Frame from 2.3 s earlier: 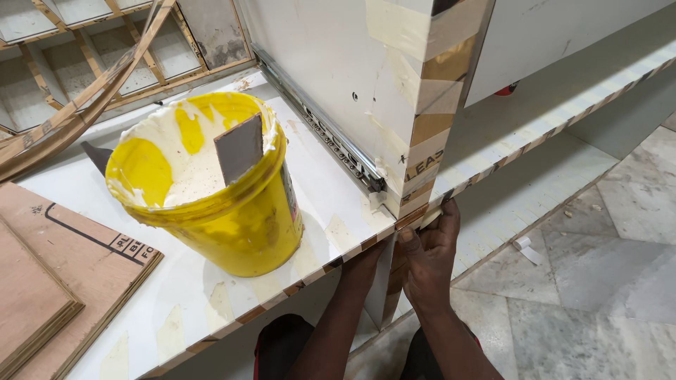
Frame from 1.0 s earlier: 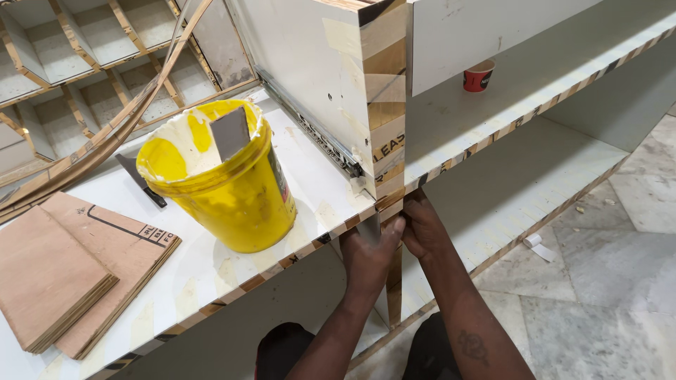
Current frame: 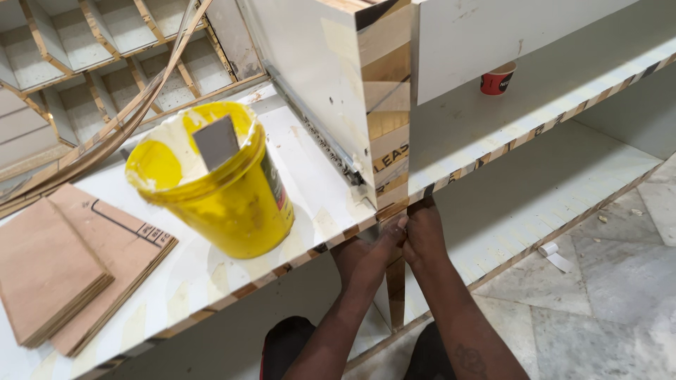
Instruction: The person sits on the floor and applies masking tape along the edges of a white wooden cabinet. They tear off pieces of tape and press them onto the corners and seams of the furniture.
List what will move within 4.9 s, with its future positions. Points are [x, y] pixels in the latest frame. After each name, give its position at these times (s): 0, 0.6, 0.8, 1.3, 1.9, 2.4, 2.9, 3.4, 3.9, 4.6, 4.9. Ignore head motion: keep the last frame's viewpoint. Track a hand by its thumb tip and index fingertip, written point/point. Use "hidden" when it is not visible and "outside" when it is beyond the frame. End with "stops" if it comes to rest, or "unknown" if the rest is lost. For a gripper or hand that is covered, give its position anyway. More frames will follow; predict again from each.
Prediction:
roll of masking tape: hidden hidden hidden hidden [448, 238] [454, 337] [449, 368] [446, 344] [442, 327] [450, 353] [447, 347]
left hand: [401, 223]/[395, 217] [387, 226]/[384, 224] [379, 231]/[379, 253] [376, 223]/[374, 214] [370, 246]/[360, 231] [406, 338]/[405, 335] [425, 353]/[416, 359] [440, 329]/[428, 319] [434, 315]/[430, 316] [419, 327]/[415, 332] [421, 331]/[416, 341]
right hand: [408, 190]/[402, 183] [415, 188]/[420, 174] [415, 189]/[420, 175] [414, 189]/[422, 172] [447, 232]/[459, 214] [442, 332]/[461, 329] [440, 360]/[459, 365] [436, 337]/[457, 340] [435, 328]/[451, 323] [445, 351]/[463, 358] [440, 344]/[461, 350]

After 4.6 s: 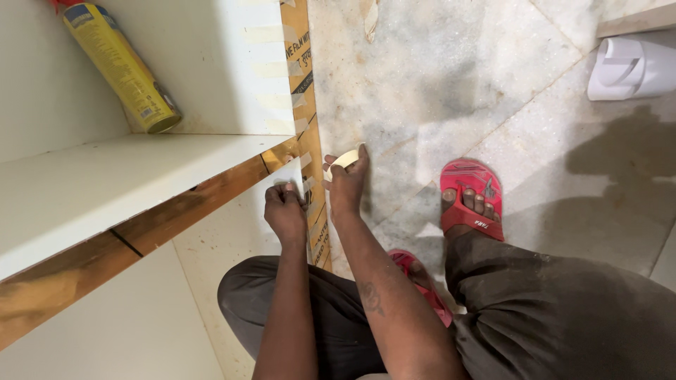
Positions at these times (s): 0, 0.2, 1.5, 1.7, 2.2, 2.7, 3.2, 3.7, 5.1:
roll of masking tape: [343, 163] [336, 160] [370, 179] [314, 170] [203, 310] [163, 339] [152, 326] [166, 308] [111, 363]
left hand: [289, 183]/[293, 190] [293, 187]/[300, 199] [239, 327]/[114, 313] [252, 329]/[128, 305] [311, 339]/[211, 291] [294, 324]/[265, 273] [271, 299]/[258, 264] [213, 360]/[220, 280] [213, 376]/[142, 298]
right hand: [336, 171]/[361, 147] [325, 169]/[352, 143] [270, 221]/[293, 93] [266, 233]/[160, 124] [181, 353]/[147, 240] outside/[93, 282] outside/[57, 274] [217, 363]/[89, 259] outside

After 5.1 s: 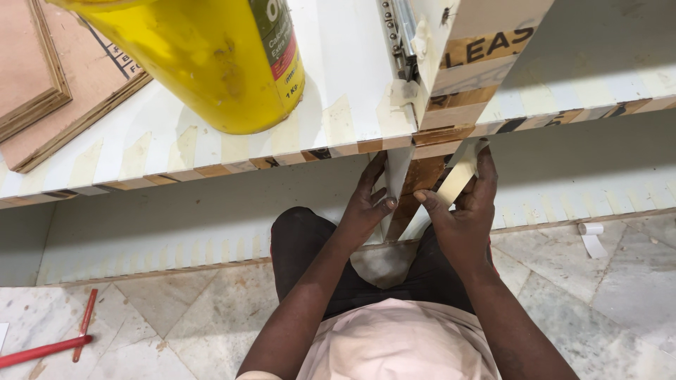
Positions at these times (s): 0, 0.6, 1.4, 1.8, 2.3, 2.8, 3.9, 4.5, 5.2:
roll of masking tape: [457, 179] [462, 184] [447, 198] [446, 195] [446, 196] [471, 197] [431, 242] [519, 170] [515, 145]
left hand: [395, 202]/[380, 155] [399, 225]/[382, 185] [374, 201]/[371, 176] [384, 205]/[375, 176] [385, 208]/[377, 180] [386, 211]/[383, 182] [398, 225]/[394, 218] [386, 179]/[378, 177] [377, 172]/[368, 170]
right hand: [419, 193]/[480, 149] [432, 200]/[483, 159] [418, 211]/[463, 171] [418, 209]/[460, 171] [420, 211]/[461, 171] [446, 212]/[478, 178] [414, 267]/[408, 212] [472, 206]/[476, 176] [475, 169]/[482, 148]

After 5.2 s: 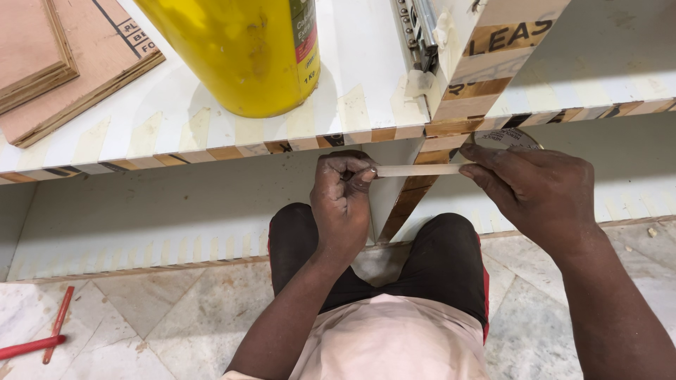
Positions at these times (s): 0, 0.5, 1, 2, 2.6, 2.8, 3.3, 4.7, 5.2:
left hand: [371, 170]/[362, 168] [365, 171]/[358, 167] [365, 158]/[358, 150] [355, 166]/[340, 147] [404, 167]/[351, 138] [431, 165]/[366, 138] [425, 158]/[366, 140] [372, 160]/[363, 130] [348, 155]/[346, 132]
right hand: [465, 171]/[472, 151] [462, 169]/[469, 152] [457, 162]/[469, 154] [433, 158]/[435, 137] [437, 138]/[438, 124] [441, 133]/[437, 124] [431, 145]/[433, 124] [407, 149]/[411, 130] [409, 111]/[415, 97]

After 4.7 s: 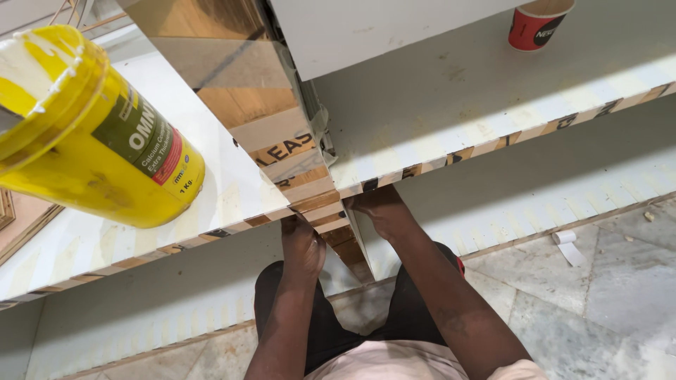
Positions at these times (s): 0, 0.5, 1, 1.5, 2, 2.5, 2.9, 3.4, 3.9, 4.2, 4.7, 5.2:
roll of masking tape: hidden hidden [405, 244] [378, 267] [401, 231] [403, 217] [397, 215] [399, 208] [396, 196] [396, 182] hidden hidden
left hand: [315, 217]/[302, 192] [316, 205]/[310, 185] [336, 265]/[330, 266] [353, 283]/[348, 279] [299, 250]/[296, 250] [315, 257]/[291, 251] [312, 253]/[291, 251] [309, 248]/[289, 248] [312, 233]/[293, 229] [316, 224]/[300, 215] [320, 220]/[297, 202] [318, 210]/[313, 195]
right hand: [348, 199]/[350, 180] [349, 161]/[354, 147] [400, 262]/[394, 232] [365, 299]/[349, 262] [376, 265]/[373, 234] [375, 243]/[376, 229] [371, 240]/[371, 227] [371, 234]/[372, 222] [369, 225]/[373, 212] [365, 213]/[365, 200] [366, 202]/[366, 187] [363, 199]/[369, 169]

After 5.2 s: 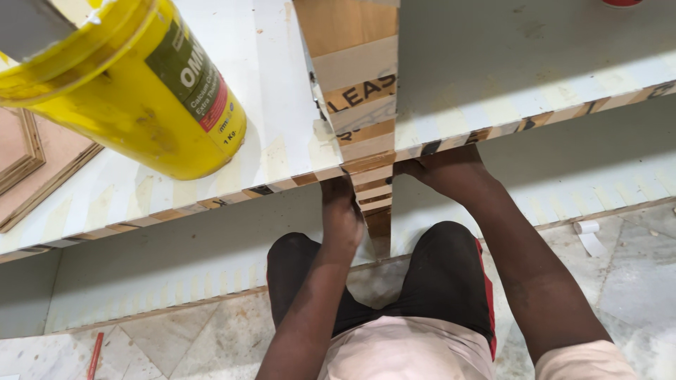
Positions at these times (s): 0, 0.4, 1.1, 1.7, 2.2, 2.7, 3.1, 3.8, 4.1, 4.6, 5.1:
roll of masking tape: hidden hidden hidden hidden [395, 186] [410, 210] [413, 211] [416, 207] [414, 208] [417, 211] [420, 216]
left hand: [347, 178]/[341, 163] [374, 206]/[333, 178] [384, 185]/[345, 184] [351, 218]/[330, 191] [339, 190]/[343, 183] [320, 199]/[331, 189] [326, 202]/[336, 188] [329, 190]/[338, 182] [356, 188]/[347, 172] [371, 216]/[354, 175] [373, 217]/[358, 182]
right hand: [397, 169]/[405, 139] [395, 163]/[399, 132] [393, 167]/[390, 161] [386, 185]/[388, 181] [390, 184]/[392, 174] [393, 219]/[400, 197] [403, 216]/[402, 198] [412, 218]/[411, 194] [408, 218]/[413, 193] [409, 216]/[419, 190] [418, 213]/[421, 192]

